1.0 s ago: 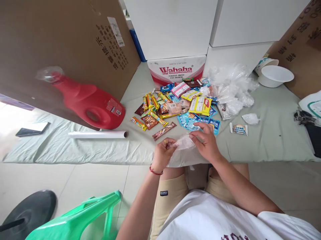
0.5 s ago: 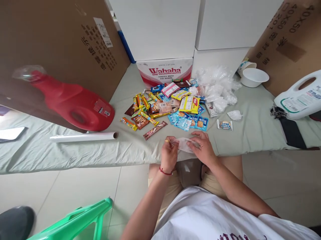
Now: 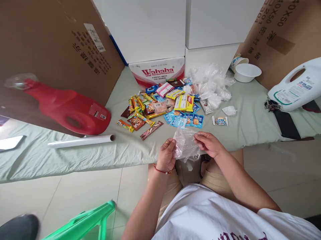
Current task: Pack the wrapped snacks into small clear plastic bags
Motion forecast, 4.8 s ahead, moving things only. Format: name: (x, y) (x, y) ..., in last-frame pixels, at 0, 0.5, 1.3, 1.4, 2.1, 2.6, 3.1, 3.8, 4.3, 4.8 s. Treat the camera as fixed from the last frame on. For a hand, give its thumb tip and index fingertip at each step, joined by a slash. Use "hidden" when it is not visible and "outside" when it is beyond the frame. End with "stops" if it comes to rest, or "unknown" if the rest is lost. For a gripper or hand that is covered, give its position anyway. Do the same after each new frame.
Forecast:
clear plastic film sheet: (186, 144) (191, 148) (187, 137) (186, 136) (192, 143) (179, 140) (174, 141) (181, 146) (185, 141) (183, 146)
left hand: (177, 139)/(176, 141) (184, 141)/(182, 142) (205, 149)/(199, 149) (193, 139)/(192, 143) (166, 131)/(162, 136) (157, 132)/(151, 136) (151, 127)/(148, 129) unknown
right hand: (194, 135)/(195, 139) (195, 138)/(195, 144) (203, 127)/(202, 132) (209, 129)/(205, 128) (214, 129)/(213, 133) (202, 120)/(204, 120) (189, 135)/(187, 135) (185, 138)/(179, 140) (190, 144)/(183, 130) (198, 134)/(195, 135)

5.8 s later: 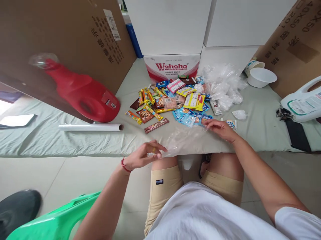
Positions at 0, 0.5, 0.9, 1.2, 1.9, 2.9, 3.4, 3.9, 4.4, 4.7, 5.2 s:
clear plastic film sheet: (183, 139) (186, 139) (190, 141) (195, 136) (191, 147) (186, 143) (186, 144) (179, 144) (180, 135) (177, 140) (191, 140)
left hand: (163, 158)/(159, 159) (168, 147)/(171, 140) (177, 140)/(178, 139) (174, 134)/(170, 136) (169, 147)/(169, 141) (165, 142)/(176, 147) (169, 151)/(165, 155) (160, 164)/(152, 168) (169, 128)/(174, 127) (171, 134)/(169, 125) (176, 136)/(171, 126)
right hand: (209, 128)/(208, 130) (205, 130)/(199, 124) (204, 132)/(199, 132) (220, 139)/(215, 140) (180, 133)/(181, 133) (170, 129)/(174, 129) (183, 124)/(186, 126) (168, 117)/(169, 118) (159, 108)/(153, 106) (187, 149)/(181, 138) (193, 100)/(205, 98)

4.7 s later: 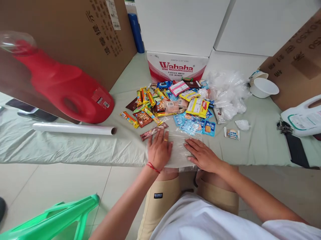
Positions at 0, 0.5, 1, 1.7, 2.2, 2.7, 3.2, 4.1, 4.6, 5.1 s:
clear plastic film sheet: (179, 149) (193, 150) (193, 150) (190, 154) (191, 154) (191, 154) (187, 156) (186, 148) (185, 137) (183, 134)
yellow and white snack packet: (198, 107) (196, 107) (201, 104) (187, 137) (187, 135) (186, 135) (187, 138) stops
left hand: (172, 143)/(170, 132) (177, 144)/(172, 132) (176, 145)/(172, 133) (173, 142)/(172, 132) (173, 142)/(172, 132) (173, 141)/(172, 132) (160, 143)/(156, 145) (158, 143)/(156, 139) (167, 140)/(159, 134) (168, 138)/(154, 125)
right hand: (188, 160)/(183, 147) (197, 106)/(209, 105) (200, 109)/(205, 101) (190, 139)/(188, 132) (186, 144)/(187, 129) (188, 144)/(187, 127) (213, 149)/(207, 149) (212, 148)/(206, 147) (200, 124)/(199, 122) (176, 119)/(177, 118)

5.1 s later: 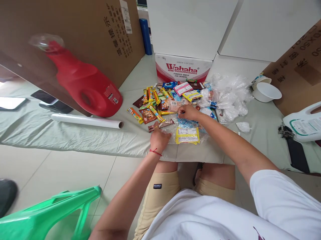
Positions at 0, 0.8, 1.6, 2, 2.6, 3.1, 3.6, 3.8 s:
clear plastic film sheet: (185, 132) (175, 135) (197, 139) (195, 139) (197, 140) (184, 134) (182, 134) (185, 133)
yellow and white snack packet: (188, 135) (180, 137) (188, 137) (188, 137) (189, 138) (182, 134) (182, 134) (184, 133)
left hand: (170, 134)/(157, 122) (168, 127)/(166, 129) (188, 142)/(189, 133) (189, 142)/(189, 134) (193, 145)/(192, 136) (193, 147)/(194, 143) (176, 136)/(176, 134) (184, 136)/(182, 134)
right hand: (178, 117)/(180, 116) (184, 144)/(175, 142) (215, 143)/(209, 137) (218, 159)/(213, 164) (205, 144)/(205, 144) (190, 133)/(189, 135) (181, 143)/(182, 135) (186, 144)/(184, 134)

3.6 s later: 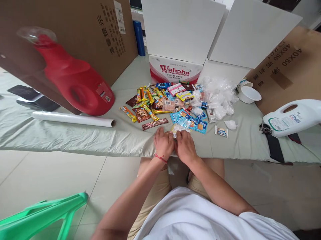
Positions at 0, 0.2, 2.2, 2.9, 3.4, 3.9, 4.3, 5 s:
clear plastic film sheet: (176, 131) (178, 131) (243, 96) stops
yellow and white snack packet: (175, 131) (177, 131) (243, 96) stops
clear plastic film sheet: (231, 125) (231, 125) (231, 125) (187, 143) (184, 136) (187, 144) (188, 148) (194, 144)
left hand: (169, 133)/(170, 132) (177, 134)/(176, 132) unknown

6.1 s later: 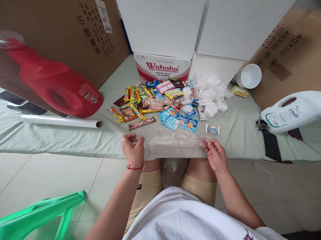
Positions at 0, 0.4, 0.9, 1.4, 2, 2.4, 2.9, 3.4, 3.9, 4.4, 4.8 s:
clear plastic film sheet: (176, 141) (180, 145) (183, 144) (179, 143) (197, 148) (210, 144) (202, 145) (170, 145) (161, 129) (167, 144) (181, 146)
right hand: (208, 142)/(207, 143) (193, 164)/(188, 160) (205, 155)/(211, 138) (195, 132)/(196, 136) (187, 156)/(183, 158) (215, 142)/(213, 144) (218, 135)/(215, 138) (180, 122)/(179, 124) (168, 109)/(167, 109) (173, 125)/(173, 123) (176, 123)/(174, 121)

